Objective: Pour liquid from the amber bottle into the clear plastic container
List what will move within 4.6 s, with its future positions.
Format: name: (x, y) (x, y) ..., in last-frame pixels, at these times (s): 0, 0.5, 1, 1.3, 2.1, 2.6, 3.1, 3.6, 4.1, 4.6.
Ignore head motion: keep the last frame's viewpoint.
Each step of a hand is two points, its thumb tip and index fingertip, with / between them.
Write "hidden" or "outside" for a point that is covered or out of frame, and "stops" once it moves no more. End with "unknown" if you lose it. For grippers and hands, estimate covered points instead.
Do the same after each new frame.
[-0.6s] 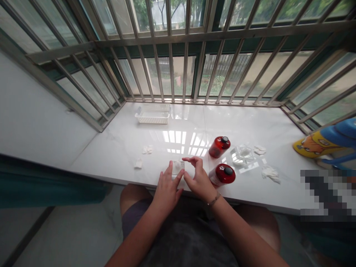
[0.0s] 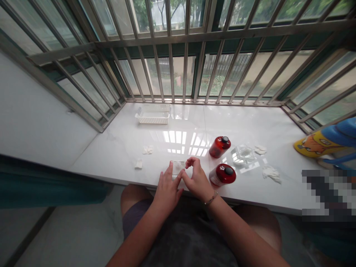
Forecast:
clear plastic container: (178, 169) (175, 168) (178, 171) (177, 168) (219, 164) (219, 165) (219, 165) (219, 165) (219, 165) hidden
amber bottle with black cap: (224, 175) (224, 175) (224, 175) (225, 175) (270, 167) (274, 167) (288, 168) stops
amber bottle with black cap: (220, 146) (220, 146) (220, 146) (220, 146) (220, 146) (220, 146) (218, 143) (164, 138) (152, 154) (154, 154)
clear plastic container: (244, 156) (244, 156) (244, 156) (244, 156) (244, 156) (244, 156) (239, 153) (239, 131) (189, 169) (193, 170)
left hand: (179, 187)/(183, 171) (178, 187)/(182, 171) (179, 183)/(180, 169) (179, 174)/(173, 161) (223, 175)/(215, 155) (211, 151)/(207, 141) (217, 152)/(215, 140) (169, 146)/(159, 137) (156, 160)/(146, 151) unknown
right hand: (183, 171)/(186, 162) (179, 168)/(178, 162) (202, 173)/(199, 160) (227, 172)/(226, 165) (273, 163)/(275, 157) (265, 154)/(264, 151) (251, 147)/(245, 146) (247, 131)/(245, 125) (193, 166)/(187, 163) (205, 162)/(204, 156)

